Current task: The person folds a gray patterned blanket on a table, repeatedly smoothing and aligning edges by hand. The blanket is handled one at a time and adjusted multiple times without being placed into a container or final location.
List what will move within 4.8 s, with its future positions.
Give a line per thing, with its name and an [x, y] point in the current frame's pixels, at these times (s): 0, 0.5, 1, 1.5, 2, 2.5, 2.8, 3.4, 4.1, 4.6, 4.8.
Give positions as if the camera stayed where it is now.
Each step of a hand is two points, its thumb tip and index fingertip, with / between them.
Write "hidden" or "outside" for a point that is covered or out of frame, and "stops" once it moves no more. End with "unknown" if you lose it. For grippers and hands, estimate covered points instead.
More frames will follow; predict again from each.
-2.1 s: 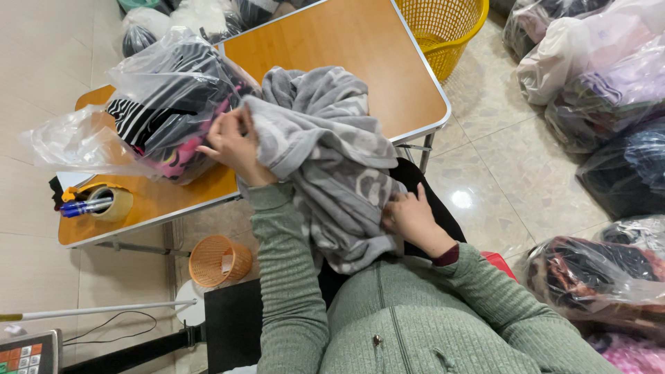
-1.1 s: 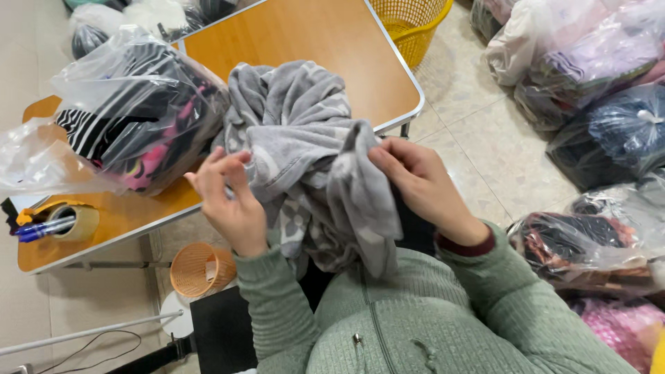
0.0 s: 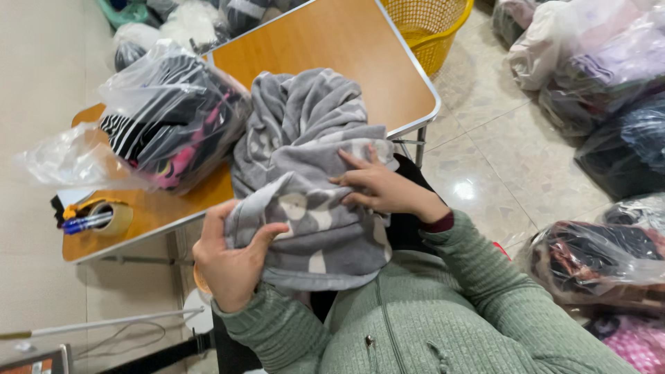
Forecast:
gray patterned blanket: [312, 182] [289, 176] [312, 174] [304, 168] [307, 172] [306, 169] [309, 169] [296, 166] [279, 176] [298, 175] [306, 175]
left hand: [279, 218]/[241, 208] [133, 245]/[112, 238] [210, 188]/[200, 185] [337, 180]/[336, 159] [240, 209]/[228, 196] [207, 214]/[202, 206] [209, 208]/[209, 196] [356, 190]/[358, 174] [358, 194]/[351, 178] [403, 232]/[379, 179] [386, 206]/[380, 185]
right hand: [346, 202]/[335, 186] [379, 220]/[368, 182] [503, 92]/[501, 87] [378, 161]/[373, 140] [374, 166]/[376, 153] [501, 76]/[488, 77] [537, 52]/[525, 30] [385, 226]/[374, 149] [387, 232]/[377, 160] [450, 139]/[447, 152] [488, 123]/[473, 128]

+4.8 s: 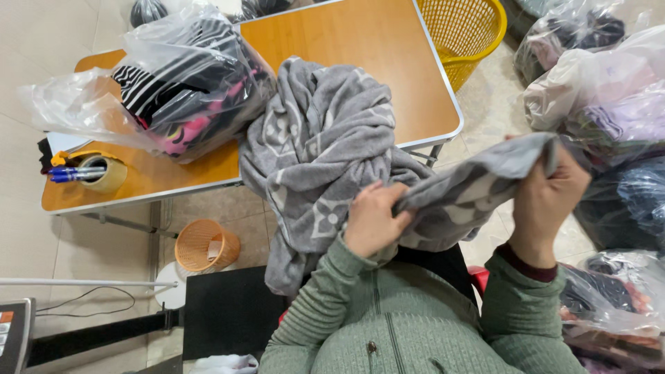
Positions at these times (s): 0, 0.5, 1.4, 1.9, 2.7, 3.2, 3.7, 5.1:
gray patterned blanket: [338, 166] [372, 155] [353, 159] [361, 162] [337, 154] [341, 160] [348, 165] [383, 161]
left hand: [412, 212]/[409, 191] [341, 169]/[337, 168] [343, 205]/[345, 195] [324, 227]/[338, 223] [385, 183]/[372, 149] [321, 171]/[318, 170] [363, 256]/[357, 224] [367, 131]/[351, 122]
right hand: [538, 151]/[520, 153] [601, 31]/[591, 31] [539, 118]/[540, 112] [526, 99]/[539, 88] [380, 177]/[388, 151] [464, 173]/[471, 163] [494, 79]/[493, 74] [416, 165]/[431, 171]

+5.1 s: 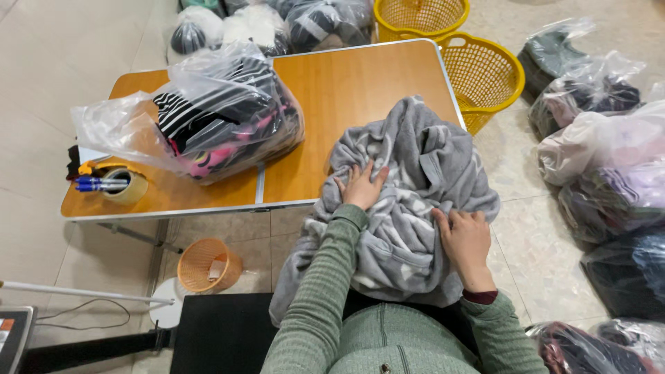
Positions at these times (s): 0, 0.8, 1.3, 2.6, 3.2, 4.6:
gray patterned blanket: [400, 203] [415, 210] [404, 205] [402, 206] [402, 209] [386, 192]
left hand: [387, 171]/[371, 159] [298, 188]/[291, 188] [301, 225]/[279, 216] [383, 236]/[387, 229] [339, 218]/[348, 213] [279, 215]/[274, 220]
right hand: [435, 212]/[449, 220] [655, 164]/[611, 160] [605, 225]/[563, 216] [480, 209]/[476, 197] [500, 158]/[498, 144] unknown

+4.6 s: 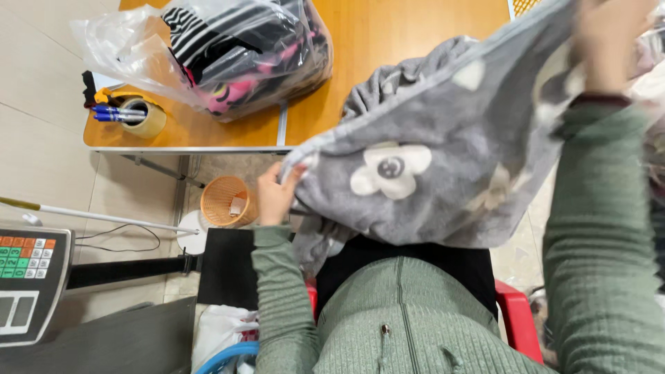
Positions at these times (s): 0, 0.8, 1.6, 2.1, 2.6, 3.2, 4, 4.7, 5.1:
gray patterned blanket: [426, 151] [439, 146] [458, 155] [450, 152] [447, 142] [450, 126] [446, 148] [443, 165] [432, 168]
clear plastic bag of striped and pink clothes: [244, 52] [244, 52] [244, 52] [244, 52] [253, 43] [234, 28] [231, 37] stops
left hand: [305, 169]/[299, 173] [399, 207]/[388, 183] [376, 137]/[369, 140] [379, 133]/[363, 128] [358, 92]/[363, 64] [317, 51]/[319, 32] [376, 135]/[368, 136] [427, 190]/[438, 180] [412, 193]/[412, 180]

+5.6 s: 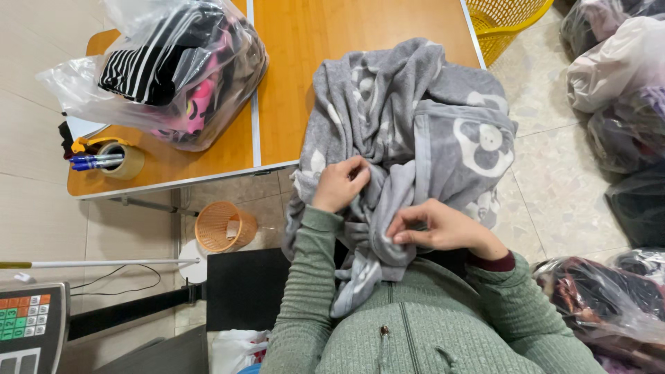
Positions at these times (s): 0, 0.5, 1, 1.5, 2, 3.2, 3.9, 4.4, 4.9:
gray patterned blanket: [400, 161] [401, 158] [405, 160] [400, 155] [400, 153] [396, 156] [414, 168] [413, 164] [411, 162]
left hand: [370, 178]/[370, 174] [385, 197]/[387, 192] [346, 122]/[352, 118] [364, 130]/[337, 114] [365, 117]/[373, 116] [365, 180]/[362, 170] [398, 163]/[384, 155] [398, 167]/[387, 162] [409, 174]/[399, 167]
right hand: [397, 234]/[391, 229] [420, 178]/[413, 168] [411, 206]/[416, 191] [401, 175]/[415, 162] [440, 134]/[440, 131] [403, 107]/[401, 101] [404, 170]/[391, 164] [405, 176]/[393, 168] [410, 170]/[398, 175]

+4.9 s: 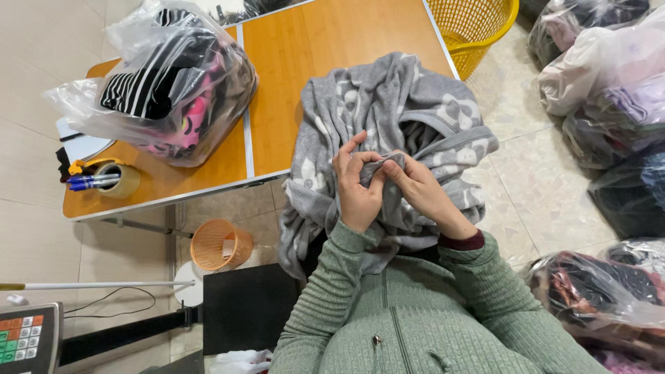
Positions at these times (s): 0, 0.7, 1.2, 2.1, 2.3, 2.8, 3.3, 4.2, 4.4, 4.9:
gray patterned blanket: [390, 156] [386, 154] [379, 166] [387, 145] [385, 157] [387, 159] [379, 161] [380, 150] stops
left hand: [388, 165]/[378, 160] [389, 167]/[367, 140] [376, 197]/[366, 180] [303, 123]/[278, 101] [313, 142]/[296, 128] [343, 186]/[336, 164] [323, 152]/[330, 142] [337, 185]/[327, 173] [345, 190]/[331, 171] [351, 201]/[333, 187]
right hand: [389, 164]/[380, 170] [389, 172]/[382, 164] [435, 120]/[422, 112] [434, 10]/outside [398, 80]/[404, 49] [401, 171]/[381, 165] [347, 133]/[340, 131] [405, 104]/[382, 81] [367, 169]/[333, 150] [424, 125]/[408, 122]

